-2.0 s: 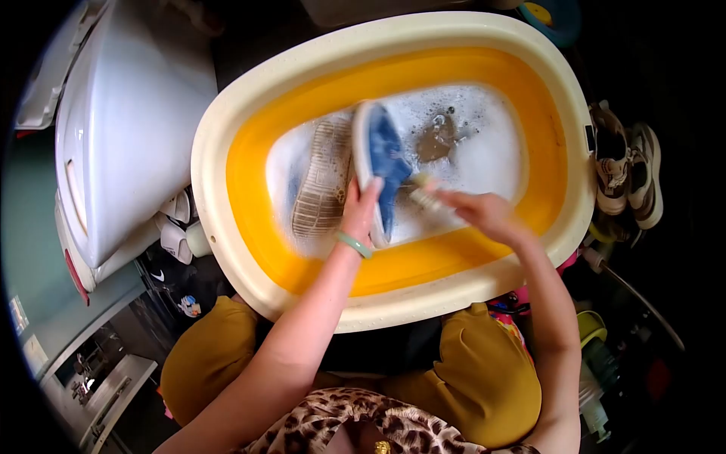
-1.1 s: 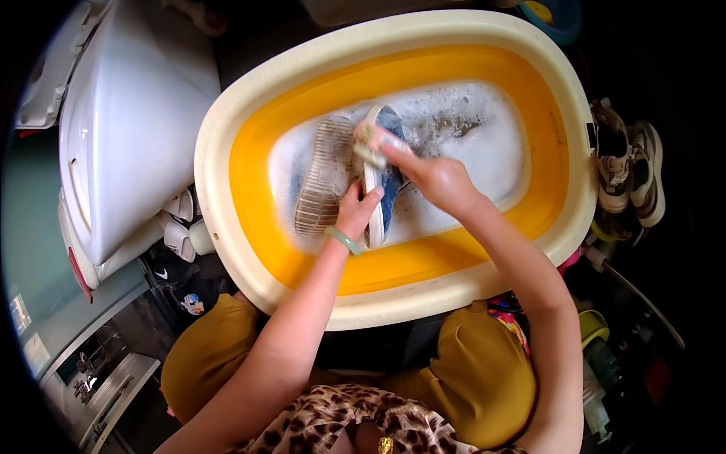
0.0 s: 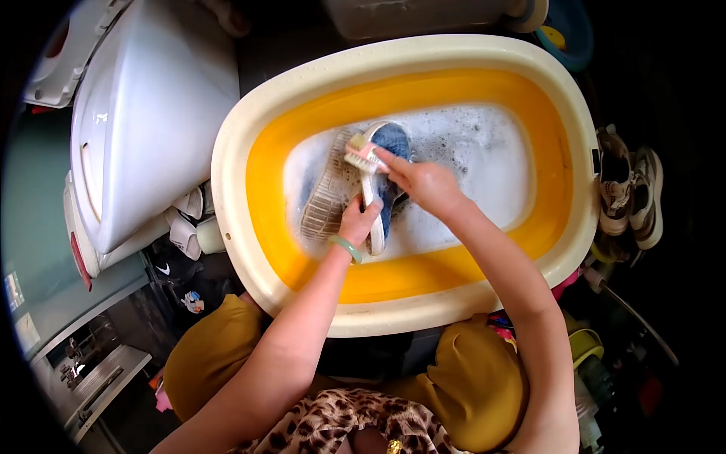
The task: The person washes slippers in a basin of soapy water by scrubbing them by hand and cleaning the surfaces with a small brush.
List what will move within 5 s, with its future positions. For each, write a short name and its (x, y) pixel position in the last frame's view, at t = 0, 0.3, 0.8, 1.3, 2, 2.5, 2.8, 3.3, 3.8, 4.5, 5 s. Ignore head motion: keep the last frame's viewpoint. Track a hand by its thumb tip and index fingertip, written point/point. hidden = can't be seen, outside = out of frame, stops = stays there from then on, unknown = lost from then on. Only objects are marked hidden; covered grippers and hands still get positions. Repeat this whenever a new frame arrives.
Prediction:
blue slipper with white sole: (383, 186) (390, 199) (401, 203) (399, 195) (396, 206) (398, 205) (387, 215) (355, 236) (351, 243) (357, 253) (371, 271)
small scrubbing brush: (366, 155) (398, 145) (411, 152) (391, 175) (420, 142) (428, 158) (401, 169) (361, 217) (338, 186) (336, 241) (374, 245)
left hand: (369, 183)/(364, 172) (391, 171)/(369, 144) (393, 158)/(385, 151) (389, 159)/(383, 152) (403, 143)/(399, 134) (391, 160)/(391, 139) (374, 175)/(372, 147) (328, 210)/(316, 184) (315, 219)/(304, 196) (326, 231)/(322, 206) (344, 248)/(337, 224)
right hand: (383, 156)/(370, 134) (412, 151)/(405, 124) (422, 159)/(418, 139) (409, 179)/(404, 156) (428, 144)/(423, 130) (436, 162)/(431, 145) (423, 188)/(412, 161) (390, 227)/(382, 191) (320, 187)/(331, 162) (343, 256)/(333, 226) (369, 259)/(373, 219)

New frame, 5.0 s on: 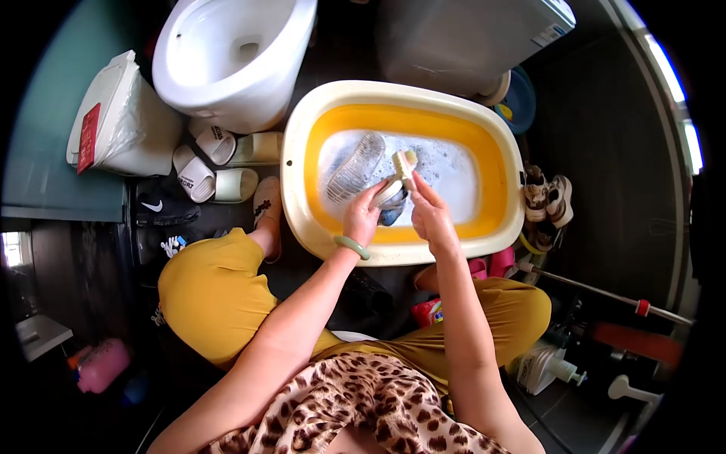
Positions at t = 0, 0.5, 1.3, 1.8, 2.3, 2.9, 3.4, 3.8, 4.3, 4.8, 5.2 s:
blue slipper with white sole: (390, 201) (386, 205) (371, 200) (374, 198) (375, 195) (373, 201) (379, 198) (381, 197) (380, 198) (378, 202) (381, 196)
small scrubbing brush: (405, 170) (387, 193) (360, 210) (358, 209) (361, 206) (379, 181) (389, 181) (371, 190) (401, 179) (397, 182) (371, 189)
left hand: (370, 187)/(376, 162) (352, 201)/(353, 179) (329, 193)/(335, 195) (332, 189)/(330, 192) (333, 192)/(331, 193) (347, 187)/(338, 190) (354, 194)/(353, 185) stops
right hand: (405, 173)/(403, 158) (385, 193)/(385, 178) (354, 218)/(348, 204) (360, 216)/(354, 203) (364, 212)/(355, 200) (375, 178)/(373, 170) (385, 182)/(382, 173) (369, 189)/(363, 181) (393, 177)/(390, 167) (389, 182)/(386, 170) (370, 193)/(366, 181)

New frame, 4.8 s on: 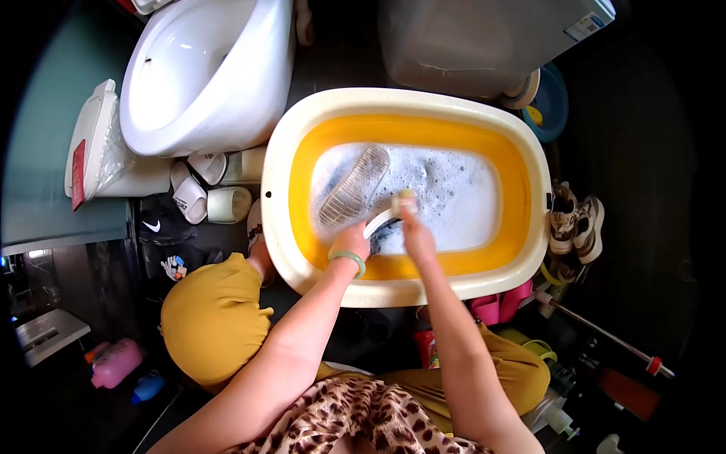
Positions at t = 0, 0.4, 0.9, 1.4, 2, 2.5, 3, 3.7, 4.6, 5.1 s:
blue slipper with white sole: (381, 227) (385, 221) (397, 224) (431, 228) (373, 221) (386, 203) (402, 212) (400, 203) (387, 218) (385, 225)
small scrubbing brush: (404, 205) (371, 215) (456, 199) (490, 207) (451, 200) (432, 187) (422, 194) (429, 203) (423, 200) (426, 186)
left hand: (354, 215)/(358, 207) (353, 215)/(356, 209) (372, 216)/(374, 211) (379, 223)/(392, 201) (360, 201)/(352, 183) (373, 186)/(366, 170) (367, 190)/(373, 178) (408, 187)/(404, 157) (384, 187)/(381, 163) (374, 190)/(376, 177)
right hand: (394, 205)/(392, 190) (370, 220)/(367, 205) (444, 194)/(442, 195) (459, 197)/(457, 200) (442, 190)/(442, 197) (419, 200)/(423, 181) (413, 191)/(416, 175) (419, 199)/(417, 192) (408, 207)/(416, 189) (409, 186)/(414, 173)

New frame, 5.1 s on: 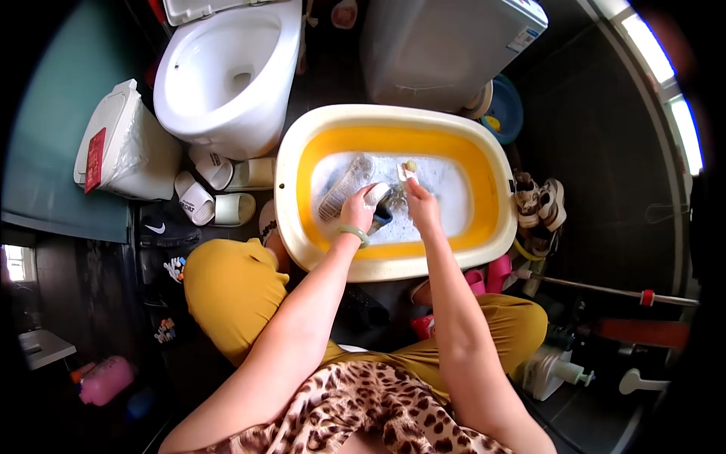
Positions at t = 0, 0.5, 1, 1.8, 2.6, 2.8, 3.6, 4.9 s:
blue slipper with white sole: (378, 208) (373, 207) (349, 219) (359, 205) (349, 221) (348, 224) (399, 189) (380, 184)
small scrubbing brush: (407, 174) (389, 171) (363, 193) (408, 204) (419, 208) (423, 206) (404, 214) hidden
left hand: (367, 178)/(367, 168) (361, 180)/(359, 166) (338, 195)/(330, 180) (323, 183)/(326, 180) (359, 205)/(341, 196) (365, 195)/(347, 202) (359, 174)/(357, 172) (357, 147)/(376, 150)
right hand: (393, 174)/(396, 166) (385, 177)/(384, 163) (362, 198)/(360, 187) (405, 206)/(405, 195) (417, 211)/(416, 200) (420, 210)/(419, 202) (403, 210)/(400, 204) (393, 173)/(390, 174)

